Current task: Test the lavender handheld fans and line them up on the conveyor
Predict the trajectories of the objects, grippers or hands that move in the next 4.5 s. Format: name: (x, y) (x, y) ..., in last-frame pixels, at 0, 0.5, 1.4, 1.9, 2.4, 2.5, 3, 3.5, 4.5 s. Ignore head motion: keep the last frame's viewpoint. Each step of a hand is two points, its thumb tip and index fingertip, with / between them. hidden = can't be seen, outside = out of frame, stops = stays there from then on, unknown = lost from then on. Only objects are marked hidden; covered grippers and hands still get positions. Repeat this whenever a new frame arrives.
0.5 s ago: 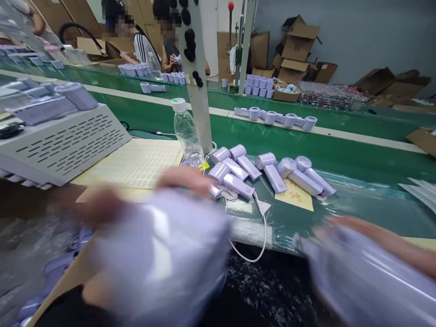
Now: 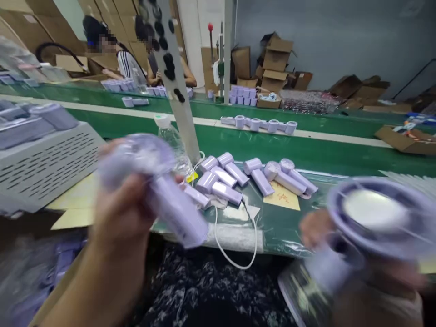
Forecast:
lavender handheld fan: (157, 186) (154, 218) (335, 209) (355, 207) stops
lavender handheld fan: (372, 281) hidden (354, 206) (393, 201) hidden hidden hidden hidden hidden
lavender handheld fan: (193, 193) (193, 193) (188, 190) (186, 199) (184, 213) (197, 212) (220, 250) (190, 200) (184, 193)
lavender handheld fan: (258, 176) (258, 176) (258, 176) (258, 177) (263, 180) (250, 190) (251, 192) (213, 186) (199, 177)
white charging cable: (240, 267) (240, 267) (240, 267) (240, 267) (240, 267) (240, 267) (240, 267) (245, 267) (222, 293)
left hand: (145, 171)/(150, 161) (130, 192)/(154, 166) (183, 183)/(170, 174) unknown

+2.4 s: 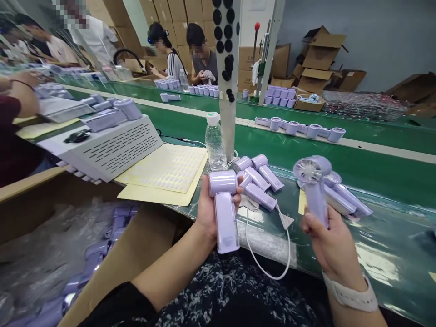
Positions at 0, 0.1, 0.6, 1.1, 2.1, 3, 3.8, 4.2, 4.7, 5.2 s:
lavender handheld fan: (225, 205) (236, 207) (257, 250) (231, 194) (233, 188) (227, 198) (245, 193) (256, 199) (259, 202) (259, 202)
lavender handheld fan: (314, 188) (304, 197) (301, 198) (260, 185) (255, 175) (258, 185) (310, 202) (329, 210) (308, 210) (309, 213)
white charging cable: (274, 278) (274, 278) (274, 278) (272, 272) (257, 292) (262, 289) (285, 272) stops
left hand: (210, 170)/(233, 174) (231, 175)/(251, 177) (265, 238)/(271, 240) (222, 191)/(236, 192) (225, 184)/(244, 191) (213, 201)/(245, 206) (250, 195)/(253, 192) (271, 225)/(270, 199) (273, 227)/(269, 209) (272, 227)/(268, 208)
right hand: (305, 208)/(309, 205) (304, 218)/(302, 212) (298, 222)/(291, 205) (281, 205)/(279, 206) (257, 225)/(253, 243) (263, 229)/(261, 250) (288, 224)/(289, 198) (309, 223)/(306, 210) (295, 225)/(293, 210) (296, 226)/(294, 211)

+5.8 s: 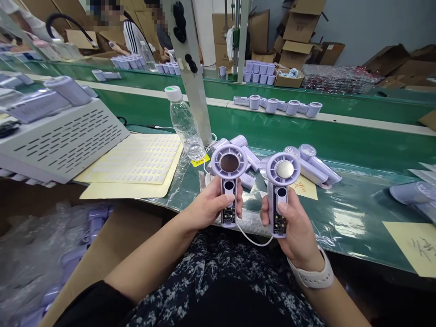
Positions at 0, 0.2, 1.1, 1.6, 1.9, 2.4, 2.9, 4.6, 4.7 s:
lavender handheld fan: (229, 182) (235, 180) (240, 189) (235, 187) (238, 189) (253, 195) (263, 192) (191, 181) (147, 189)
lavender handheld fan: (281, 189) (281, 188) (279, 196) (285, 200) (293, 206) (297, 204) (297, 203) (396, 233) (381, 195)
left hand: (237, 198)/(239, 188) (241, 199)/(243, 185) (230, 180)/(237, 181) (243, 203)/(251, 188) (239, 184)/(257, 194) (250, 209)/(254, 183) (265, 206)/(260, 187) (202, 142)/(194, 129) (184, 140)/(195, 135)
right hand: (277, 200)/(273, 195) (283, 196)/(273, 193) (291, 192)/(270, 190) (292, 192)/(274, 199) (305, 191)/(276, 210) (306, 193)/(292, 179) (301, 193)/(291, 187) (415, 225)/(404, 178) (361, 209)/(387, 141)

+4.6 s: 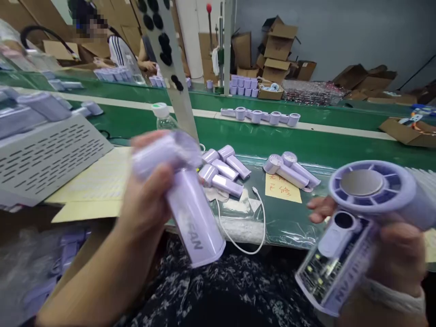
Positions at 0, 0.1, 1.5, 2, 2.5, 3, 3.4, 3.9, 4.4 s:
lavender handheld fan: (178, 193) (131, 204) (408, 207) (408, 207) hidden hidden hidden hidden hidden
lavender handheld fan: (358, 227) (343, 195) (434, 216) (434, 216) hidden hidden hidden hidden hidden
lavender handheld fan: (221, 182) (221, 182) (144, 166) (162, 175) (178, 195) (205, 182) (182, 184) (183, 182) (170, 192)
lavender handheld fan: (234, 162) (234, 162) (234, 162) (234, 162) (228, 160) (197, 183) (153, 182) hidden hidden
lavender handheld fan: (286, 173) (286, 173) (285, 170) (344, 181) (356, 200) stops
lavender handheld fan: (300, 170) (300, 170) (300, 166) (366, 182) (378, 197) stops
white charging cable: (249, 253) (249, 253) (249, 253) (249, 253) (249, 253) (249, 253) (231, 277) (218, 280) (219, 274)
left hand: (185, 156)/(180, 143) (167, 157)/(179, 150) (144, 158)/(143, 154) (157, 162)/(172, 163) (177, 191)/(190, 189) (185, 178)/(212, 174) (144, 183)/(192, 182) (133, 191)/(191, 187) (112, 191)/(180, 194)
right hand: (363, 218)/(356, 180) (325, 209)/(342, 150) (290, 153)/(297, 150) (331, 180)/(346, 166) (237, 168)/(242, 167) (236, 192)/(242, 193) (219, 215)/(218, 219) (210, 218)/(210, 236) (213, 218)/(216, 240)

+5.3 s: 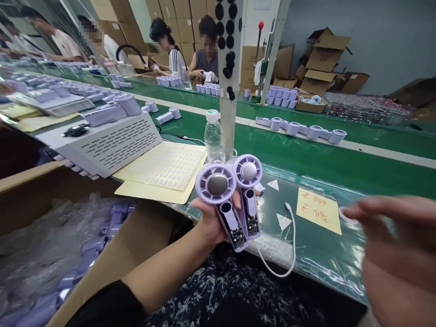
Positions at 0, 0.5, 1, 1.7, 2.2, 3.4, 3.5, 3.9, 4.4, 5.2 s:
lavender handheld fan: (223, 203) (237, 209) (245, 210) (260, 209) (258, 209) (255, 206) (256, 205) (256, 205) (257, 207) (259, 213)
lavender handheld fan: (249, 193) (283, 204) (297, 201) (317, 219) (311, 221) (315, 227) (314, 226) (307, 225) (302, 224) (307, 232)
left hand: (191, 198)/(236, 207) (213, 203)/(249, 216) (222, 198)/(257, 204) (270, 236)/(270, 218) (268, 234)/(265, 216) (266, 223)/(261, 208) (266, 223)/(260, 210) (267, 216)/(259, 214) (268, 225)/(262, 217) (256, 213)/(268, 221)

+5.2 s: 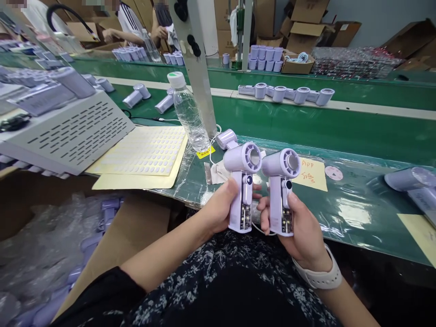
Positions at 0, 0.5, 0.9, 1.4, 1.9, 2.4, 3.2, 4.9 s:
lavender handheld fan: (242, 182) (246, 192) (247, 192) (246, 190) (244, 189) (250, 193) (238, 199) (243, 222)
lavender handheld fan: (282, 186) hidden hidden hidden (229, 158) (239, 158) (240, 158) (260, 177)
left hand: (237, 181)/(254, 189) (233, 180)/(258, 186) (237, 183)/(255, 188) (235, 184)/(252, 183) (244, 189)/(250, 187) (244, 194)/(256, 185) (233, 204)/(260, 196) (233, 269)/(246, 242)
right hand: (284, 190)/(268, 200) (264, 207)/(278, 213) (260, 207)/(274, 214) (260, 207)/(271, 213) (257, 203)/(269, 204) (267, 203)/(287, 208) (249, 211)/(254, 205) (288, 221)/(276, 232)

